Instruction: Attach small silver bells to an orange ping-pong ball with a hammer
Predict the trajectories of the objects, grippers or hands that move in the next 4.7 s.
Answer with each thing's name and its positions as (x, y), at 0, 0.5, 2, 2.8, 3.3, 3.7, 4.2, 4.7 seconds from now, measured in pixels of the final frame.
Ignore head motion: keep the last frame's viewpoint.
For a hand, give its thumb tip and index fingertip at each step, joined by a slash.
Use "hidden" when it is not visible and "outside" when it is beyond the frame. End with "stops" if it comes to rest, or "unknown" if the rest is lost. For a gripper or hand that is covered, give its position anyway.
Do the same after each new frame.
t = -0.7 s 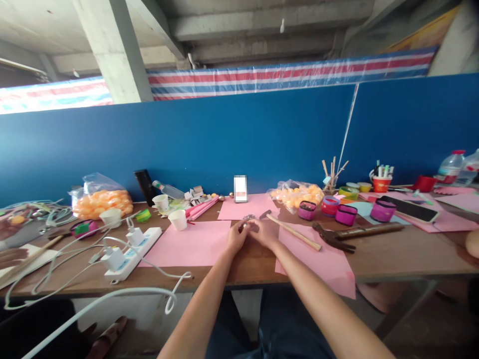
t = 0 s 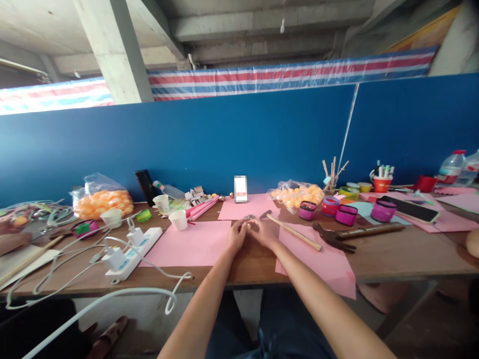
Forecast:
orange ping-pong ball: (248, 225) (248, 225) (236, 223) (238, 223) stops
left hand: (246, 223)/(246, 219) (247, 224)/(247, 220) (239, 219)/(236, 215) (240, 220)/(239, 217) stops
right hand: (248, 229)/(247, 223) (249, 226)/(248, 221) (257, 206)/(255, 209) (257, 217)/(256, 218) (257, 218)/(255, 219) (258, 217)/(256, 220) (255, 218)/(253, 217) (252, 222)/(248, 221)

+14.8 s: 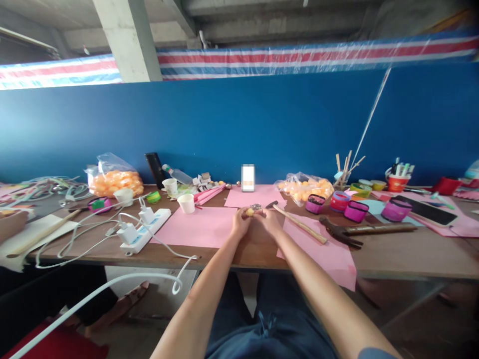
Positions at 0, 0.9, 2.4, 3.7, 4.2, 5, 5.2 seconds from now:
small hammer with pale wooden handle: (297, 221) (297, 221) (297, 221) (297, 221) (296, 219) (278, 219) (272, 220)
right hand: (254, 214)/(254, 214) (255, 214)/(254, 214) (254, 213)/(253, 209) (253, 214)/(251, 208) (274, 208)/(275, 205) (270, 211)/(269, 215) (267, 219)/(267, 223)

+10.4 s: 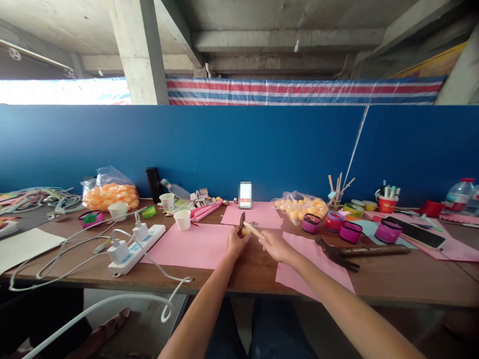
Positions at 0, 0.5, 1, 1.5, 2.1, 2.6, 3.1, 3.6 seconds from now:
small hammer with pale wooden handle: (268, 241) (269, 240) (270, 240) (271, 241) (273, 243) (273, 243) (272, 244) (283, 239)
left hand: (251, 235)/(247, 230) (250, 234)/(246, 227) (249, 233)/(244, 226) (248, 232)/(244, 224) (247, 231)/(242, 220) (247, 231)/(240, 222) stops
right hand: (260, 238)/(261, 244) (261, 238)/(262, 243) (262, 236)/(261, 241) (264, 237)/(261, 240) (264, 236)/(264, 242) (264, 235)/(263, 239) (264, 237)/(264, 242) (277, 229)/(278, 233)

